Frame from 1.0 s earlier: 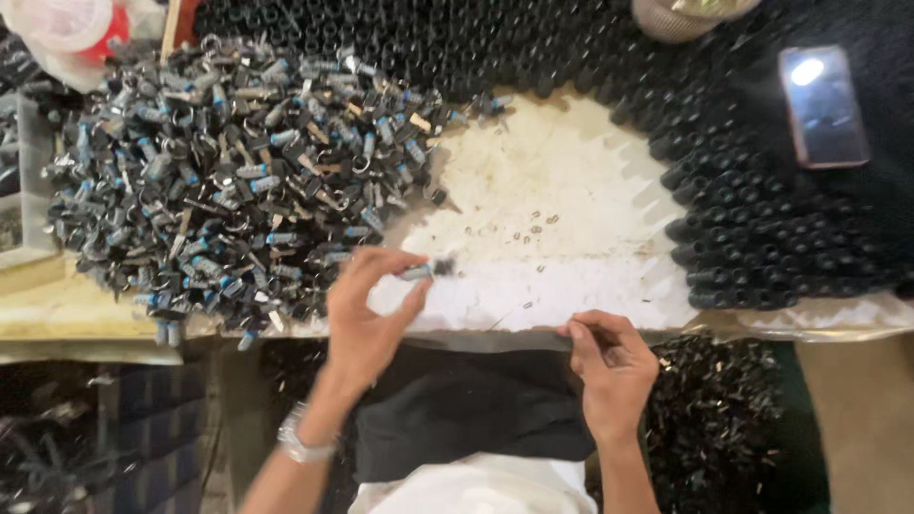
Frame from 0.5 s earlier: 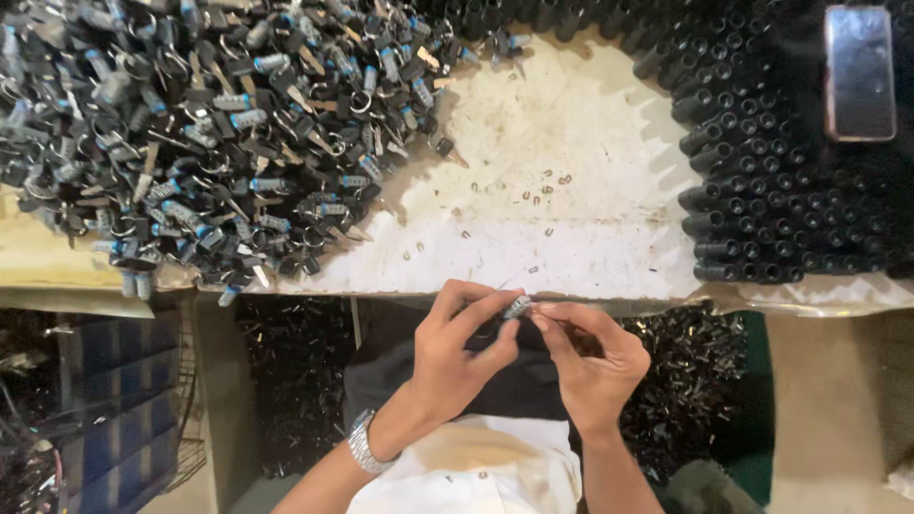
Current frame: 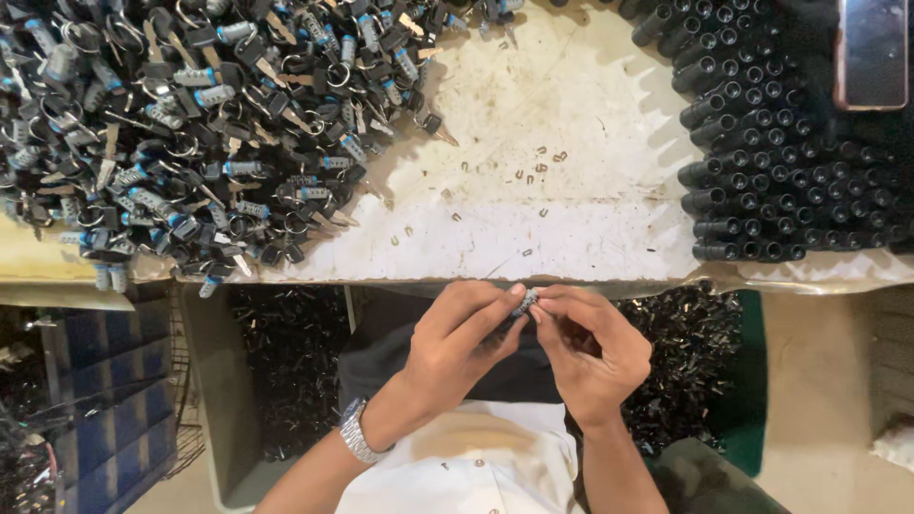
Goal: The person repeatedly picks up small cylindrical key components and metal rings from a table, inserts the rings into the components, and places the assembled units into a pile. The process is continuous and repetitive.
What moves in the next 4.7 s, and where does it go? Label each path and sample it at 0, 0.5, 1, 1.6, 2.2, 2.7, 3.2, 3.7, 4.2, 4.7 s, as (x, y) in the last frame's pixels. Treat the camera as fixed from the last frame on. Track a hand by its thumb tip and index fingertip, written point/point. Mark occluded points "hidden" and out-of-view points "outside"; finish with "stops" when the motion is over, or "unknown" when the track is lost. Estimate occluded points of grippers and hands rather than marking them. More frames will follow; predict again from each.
grey and blue lock cylinder with key: (527, 300) (649, 319) (658, 314) (563, 306) (511, 311) hidden hidden hidden hidden hidden
black cylindrical lock housing: hidden hidden (644, 188) (507, 300) (490, 299) hidden hidden hidden hidden hidden
grey and blue lock cylinder with key: hidden hidden hidden hidden hidden hidden hidden hidden (524, 290) (551, 293)
grey and blue lock cylinder with key: (427, 124) (427, 124) (427, 124) (427, 124) (427, 124) (427, 124) (420, 118) (437, 170) (449, 177) (449, 177)
left hand: (519, 318)/(520, 285) (643, 253)/(653, 235) (631, 216)/(636, 183) (519, 316)/(511, 299) (498, 291)/(493, 231) (335, 320)/(345, 285) (433, 186)/(432, 165) (434, 190)/(422, 164) (521, 301)/(516, 282) (566, 334)/(582, 300)
right hand: (538, 308)/(551, 301) (666, 322)/(654, 308) (657, 328)/(651, 292) (582, 323)/(578, 309) (528, 323)/(529, 308) (470, 273)/(478, 236) (549, 275)/(562, 270) (564, 288)/(575, 273) (537, 293)/(547, 286) (577, 298)/(558, 287)

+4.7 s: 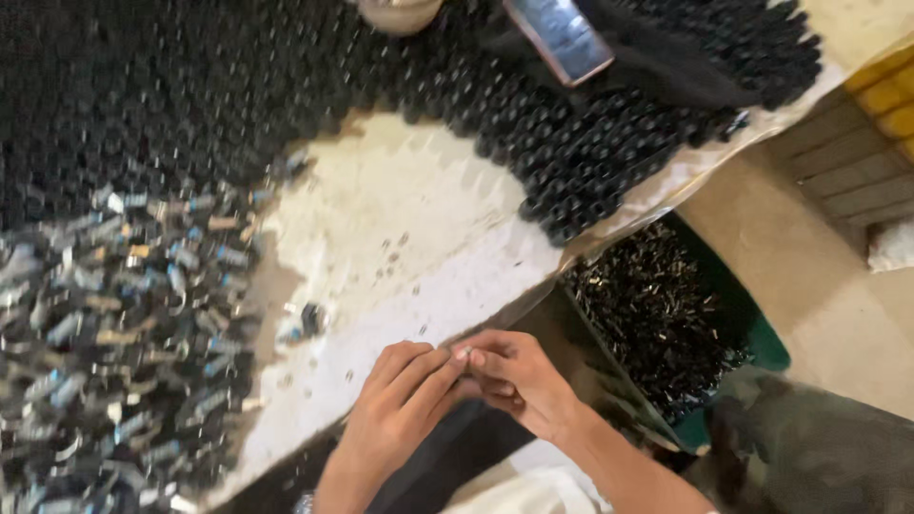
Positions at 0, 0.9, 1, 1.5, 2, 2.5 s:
grey and blue lock cylinder with key: (442, 367) (487, 345) (470, 359) hidden hidden hidden
black cylindrical lock housing: hidden (450, 349) (440, 360) outside hidden hidden
grey and blue lock cylinder with key: (303, 324) (303, 324) (303, 324) (303, 324) (303, 324) (418, 394)
left hand: (467, 397)/(459, 362) (458, 358)/(448, 336) (440, 375)/(427, 350) (280, 505)/(271, 471) (291, 385)/(276, 370) (409, 389)/(423, 407)
right hand: (473, 352)/(459, 349) (505, 350)/(496, 345) (488, 368)/(482, 357) (420, 358)/(417, 326) (476, 323)/(475, 317) (440, 399)/(442, 387)

